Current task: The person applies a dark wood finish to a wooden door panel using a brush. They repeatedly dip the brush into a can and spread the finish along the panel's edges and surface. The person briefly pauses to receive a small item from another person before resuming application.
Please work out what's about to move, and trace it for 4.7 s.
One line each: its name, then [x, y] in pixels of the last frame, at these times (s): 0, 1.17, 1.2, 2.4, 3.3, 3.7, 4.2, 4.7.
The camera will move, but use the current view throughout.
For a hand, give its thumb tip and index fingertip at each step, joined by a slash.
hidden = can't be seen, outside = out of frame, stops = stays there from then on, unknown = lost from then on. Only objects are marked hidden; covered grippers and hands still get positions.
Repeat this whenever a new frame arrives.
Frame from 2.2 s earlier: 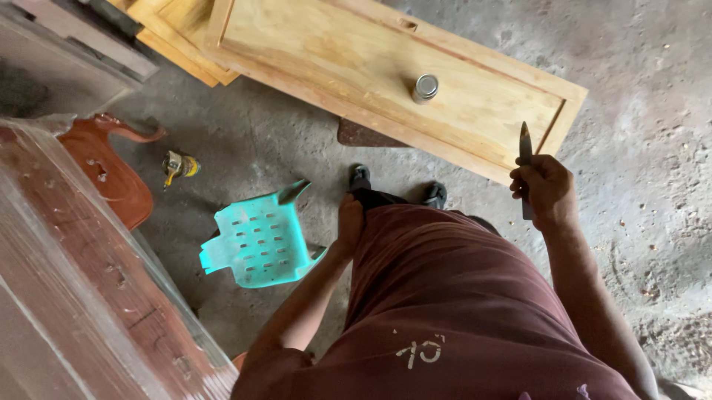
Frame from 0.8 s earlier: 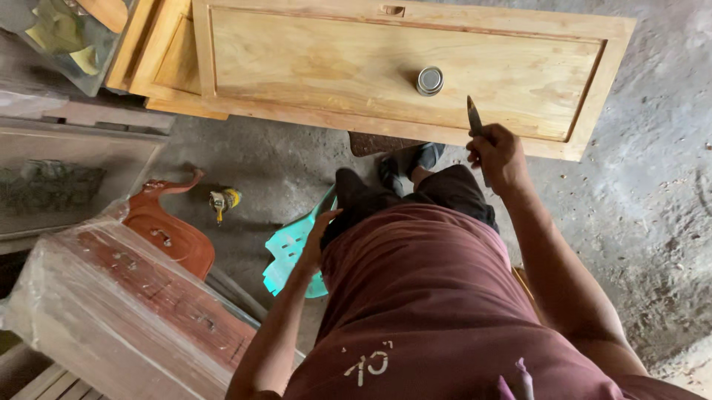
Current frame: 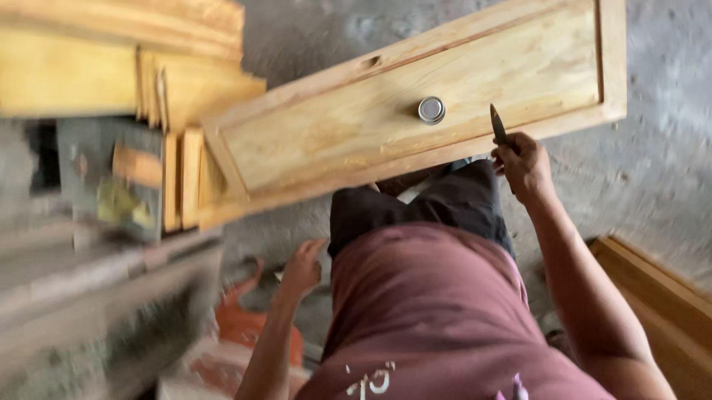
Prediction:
small knife: [502, 138] [489, 83] [487, 84] [476, 197] [532, 298] [539, 259] [573, 237] [602, 232]
small yellow and brown can of wood finish: [431, 110] [443, 89] [442, 89] [450, 189] [513, 279] [501, 242] [522, 178] [538, 194]
round metal can lid: [432, 108] [446, 90] [445, 90] [465, 183] [528, 272] [506, 211] hidden hidden
left hand: [315, 262]/[324, 237] [460, 86]/[463, 64] [460, 86]/[462, 65] [488, 207]/[519, 178] [552, 301]/[586, 289] [540, 240]/[578, 229] [547, 211]/[580, 160] [555, 210]/[612, 177]
right hand: [502, 145]/[497, 142] [490, 95]/[491, 79] [489, 97]/[489, 81] [479, 200]/[466, 196] [552, 314]/[539, 281] [562, 274]/[543, 244] [561, 244]/[567, 231] [593, 231]/[615, 218]

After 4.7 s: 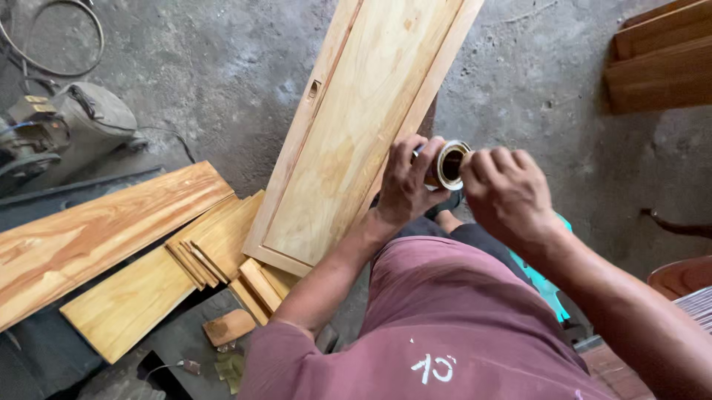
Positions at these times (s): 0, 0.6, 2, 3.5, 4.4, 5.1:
small knife: [499, 162] [500, 141] outside outside [346, 133] [303, 184]
small yellow and brown can of wood finish: [444, 166] [438, 135] outside outside [348, 144] [308, 196]
round metal can lid: hidden hidden outside outside [343, 121] [297, 181]
blue banknote: hidden hidden hidden outside [481, 248] [466, 264]
left hand: [449, 179]/[440, 135] [453, 154]/[421, 109] [465, 4]/outside outside [475, 241]/[471, 238] [464, 239]/[458, 232]
right hand: [466, 185]/[472, 161] [545, 164]/[506, 139] outside outside [328, 123]/[315, 117] [288, 182]/[291, 181]

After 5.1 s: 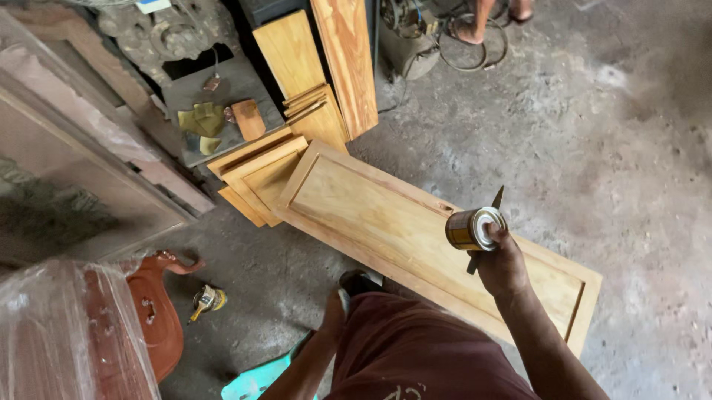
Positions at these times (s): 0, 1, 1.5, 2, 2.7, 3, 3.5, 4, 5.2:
small knife: [485, 230] [481, 235] [494, 225] [498, 225] [512, 223] [528, 242] [538, 282] [571, 289] [560, 318]
small yellow and brown can of wood finish: [474, 229] [470, 236] [483, 229] [489, 228] [500, 225] [515, 241] [528, 275] [561, 282] [552, 305]
round metal can lid: [488, 228] [484, 232] [497, 225] [503, 224] [515, 224] [529, 243] [541, 282] [578, 291] [562, 314]
blue banknote: [344, 299] [367, 310] [352, 295] [362, 289] [339, 286] hidden hidden hidden hidden
left hand: [368, 302]/[369, 296] [382, 309]/[369, 289] [369, 290]/[361, 277] [363, 291]/[357, 278] [338, 287]/[340, 282] [359, 280]/[356, 276] [382, 254]/[384, 251] [398, 249]/[396, 238] [379, 247]/[388, 246]
right hand: [496, 227]/[483, 219] [491, 232]/[476, 226] [506, 225]/[488, 213] [510, 222]/[494, 211] [521, 224]/[505, 214] [537, 242]/[524, 233] [553, 281]/[541, 272] [585, 293]/[573, 279] [573, 319]/[563, 308]

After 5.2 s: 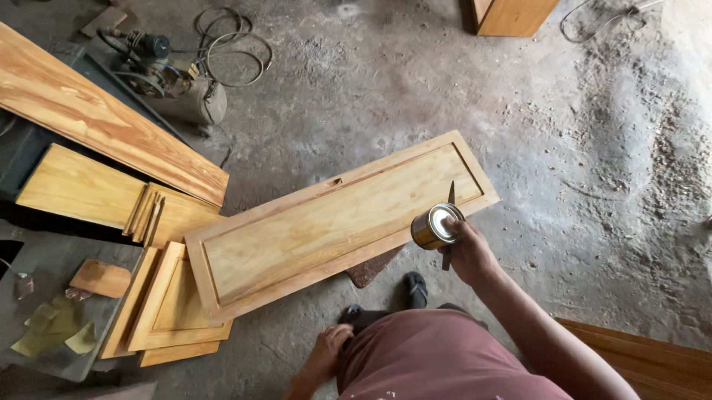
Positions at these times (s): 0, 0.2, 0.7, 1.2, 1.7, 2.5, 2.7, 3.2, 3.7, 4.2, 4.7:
small knife: [448, 226] [451, 226] [452, 228] [460, 228] [466, 227] [501, 217] [516, 217] [510, 211] [505, 202] [500, 203] [498, 202]
small yellow and brown can of wood finish: [436, 227] [438, 228] [440, 229] [447, 229] [453, 226] [484, 217] [498, 219] [499, 219] [494, 213] [487, 212] [475, 211]
round metal can lid: [445, 222] [447, 223] [451, 224] [458, 223] [463, 222] [490, 214] [500, 216] [501, 218] [494, 213] [487, 212] [472, 212]
left hand: [350, 347]/[351, 337] [339, 328]/[341, 325] [345, 349]/[347, 337] [346, 346]/[346, 336] [347, 307]/[336, 303] [481, 265]/[476, 202] [508, 256]/[502, 191] [504, 245]/[502, 189] [505, 244]/[499, 183] [497, 233]/[501, 183] [496, 232]/[490, 187]
right hand: [450, 218]/[441, 219] [453, 220]/[445, 219] [456, 221]/[446, 221] [463, 223]/[452, 222] [469, 222]/[460, 221] [499, 210]/[488, 204] [509, 215]/[502, 202] [498, 217]/[497, 194] [492, 214]/[490, 188] [494, 205]/[483, 187] [489, 211]/[484, 192]

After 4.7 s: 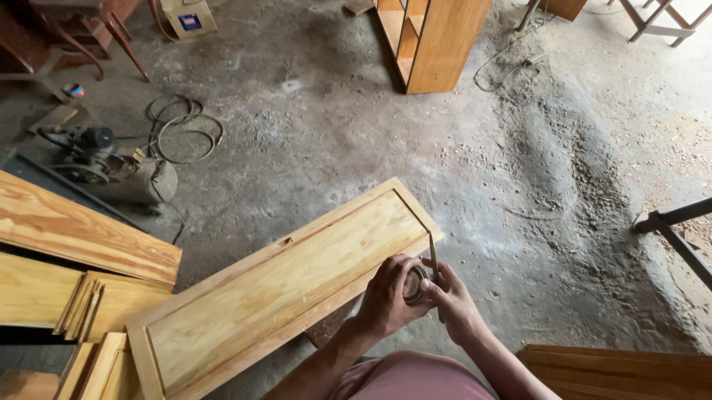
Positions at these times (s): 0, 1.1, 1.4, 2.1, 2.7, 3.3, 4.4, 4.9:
small knife: [435, 271] [434, 269] [433, 269] [434, 267] [435, 263] [431, 263] [436, 259] [429, 257]
left hand: [435, 302]/[418, 260] [433, 301]/[416, 257] [431, 301]/[413, 257] [431, 303]/[416, 256] [426, 297]/[408, 245] [427, 296]/[410, 246] [427, 306]/[420, 257] [417, 298]/[407, 254]

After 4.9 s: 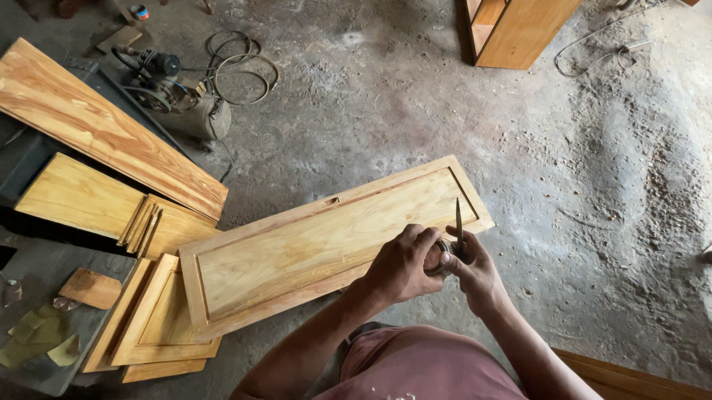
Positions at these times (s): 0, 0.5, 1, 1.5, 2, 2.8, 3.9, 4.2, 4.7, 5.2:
small knife: [459, 238] [467, 236] [459, 216] [476, 241] [428, 234] [468, 243] [461, 243] [464, 245] stops
small yellow and brown can of wood finish: [435, 256] [437, 251] [430, 228] [413, 234] [415, 237] [410, 243] [415, 242] [417, 240] stops
left hand: [441, 278]/[437, 233] [444, 270]/[428, 231] [438, 258]/[418, 214] [425, 257]/[394, 213] [423, 258]/[398, 215] [424, 265]/[393, 225] [430, 263]/[406, 222] [432, 266]/[410, 223] stops
right hand: [441, 259]/[450, 230] [449, 251]/[457, 229] [449, 224]/[447, 208] [506, 246]/[480, 237] [441, 246]/[432, 224] [481, 248]/[475, 240] [471, 250]/[466, 236] [473, 254]/[469, 242] stops

